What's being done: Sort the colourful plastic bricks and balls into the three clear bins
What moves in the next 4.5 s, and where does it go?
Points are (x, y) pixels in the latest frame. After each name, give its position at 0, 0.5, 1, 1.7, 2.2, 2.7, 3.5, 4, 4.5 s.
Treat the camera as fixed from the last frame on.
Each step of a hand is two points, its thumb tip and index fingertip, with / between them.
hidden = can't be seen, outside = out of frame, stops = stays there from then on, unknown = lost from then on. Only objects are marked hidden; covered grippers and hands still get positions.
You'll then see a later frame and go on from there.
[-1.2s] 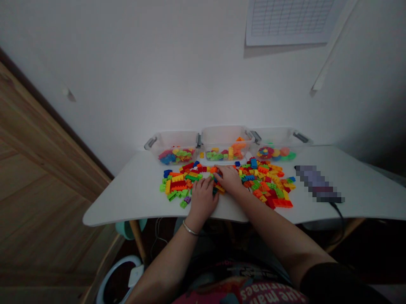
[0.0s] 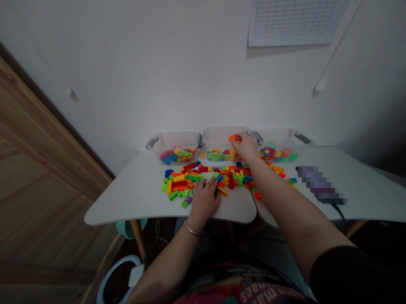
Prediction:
lime green brick: hidden hidden hidden (216, 176) (216, 176) (217, 176) (219, 174) (240, 144) (238, 137)
right hand: (233, 140)/(234, 137) (232, 141)/(232, 144) (223, 163)/(219, 161) (221, 177)/(219, 174) (220, 176)/(220, 172) (220, 177)/(218, 174) (219, 176)/(218, 171) (237, 148)/(244, 144) (238, 140)/(242, 137)

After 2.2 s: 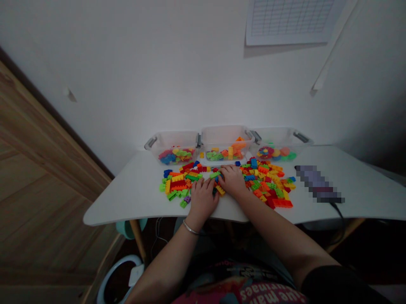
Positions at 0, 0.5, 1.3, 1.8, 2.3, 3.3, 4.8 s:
lime green brick: (214, 175) (215, 176) (218, 174) (238, 144) (237, 136) hidden hidden
right hand: (219, 175)/(218, 172) (219, 177)/(217, 174) (218, 176)/(217, 171) (235, 148)/(243, 143) (237, 139)/(240, 136) (236, 169)/(236, 160) (226, 183)/(223, 182)

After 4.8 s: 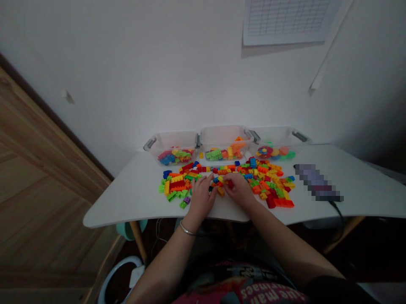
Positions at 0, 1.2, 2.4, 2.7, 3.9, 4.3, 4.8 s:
small yellow brick: (211, 188) (178, 144) hidden hidden hidden hidden hidden
small orange brick: hidden hidden hidden hidden (222, 184) (216, 184) (176, 140)
left hand: (214, 186)/(213, 175) (178, 144)/(178, 142) (219, 186)/(219, 179) (220, 187)/(221, 179) (218, 188)/(223, 181) (214, 183)/(216, 179) (178, 141)/(176, 138)
right hand: (225, 183)/(222, 182) (223, 186)/(220, 183) (243, 172)/(245, 167) (242, 173)/(244, 172) (223, 187)/(222, 186) stops

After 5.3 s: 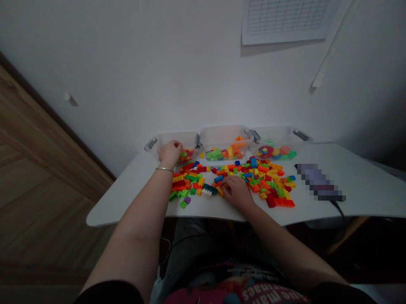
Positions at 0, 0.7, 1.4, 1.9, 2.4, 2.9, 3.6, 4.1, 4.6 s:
long dark green brick: (210, 189) (210, 189) (218, 190) (219, 190) (219, 190) (219, 190) (217, 190) stops
small green brick: hidden hidden hidden hidden hidden hidden hidden (197, 187) (183, 167)
left hand: (180, 145)/(179, 147) (200, 181)/(196, 179) (211, 192)/(214, 184) (197, 194)/(195, 183) (196, 190)/(192, 181) (202, 189)/(202, 182) (196, 189)/(197, 184) (199, 187)/(198, 184) (188, 167)/(188, 163)
right hand: (224, 187)/(221, 186) (222, 187)/(220, 187) (217, 196)/(214, 189) (217, 195)/(215, 189) (217, 195)/(215, 189) (217, 195)/(215, 189) (213, 209)/(206, 198) (214, 204)/(207, 192) (215, 204)/(208, 192)

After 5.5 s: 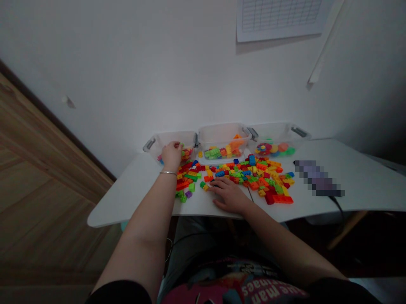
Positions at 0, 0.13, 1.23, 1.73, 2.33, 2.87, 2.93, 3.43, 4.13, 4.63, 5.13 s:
long dark green brick: (216, 185) (216, 185) (215, 186) (217, 185) (218, 183) (239, 148) (240, 141) (238, 136) (236, 144) stops
left hand: (181, 145)/(180, 144) (181, 145)/(181, 144) (208, 190)/(208, 180) (212, 189)/(211, 182) (209, 190)/(210, 182) stops
right hand: (215, 201)/(208, 190) (215, 201)/(208, 190) (217, 190)/(211, 186) (219, 188)/(217, 181) (221, 186)/(220, 182) (240, 153)/(245, 149) (241, 148)/(247, 144) (240, 137)/(242, 133) (238, 153)/(236, 149) (230, 177)/(230, 172) (229, 175)/(228, 172)

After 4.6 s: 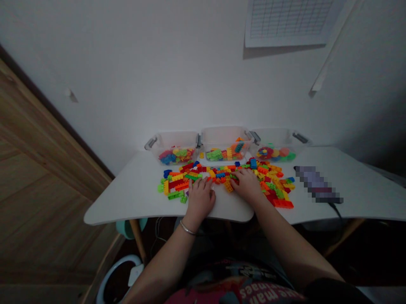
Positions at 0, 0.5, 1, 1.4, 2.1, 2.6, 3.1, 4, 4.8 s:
small yellow-orange brick: hidden hidden hidden hidden hidden (215, 185) (189, 154) hidden hidden
left hand: (212, 191)/(213, 181) (212, 191)/(212, 180) (218, 195)/(220, 187) (221, 198)/(225, 184) (216, 193)/(219, 182) (217, 187)/(219, 184) (194, 158)/(192, 151) (184, 149)/(182, 142) (218, 186)/(218, 174)
right hand: (231, 179)/(231, 174) (230, 177)/(229, 174) (229, 176)/(228, 174) (227, 177)/(227, 175) (225, 179)/(223, 175) (221, 186)/(216, 184) (220, 187)/(216, 180) (220, 186)/(218, 181) (226, 184)/(222, 178)

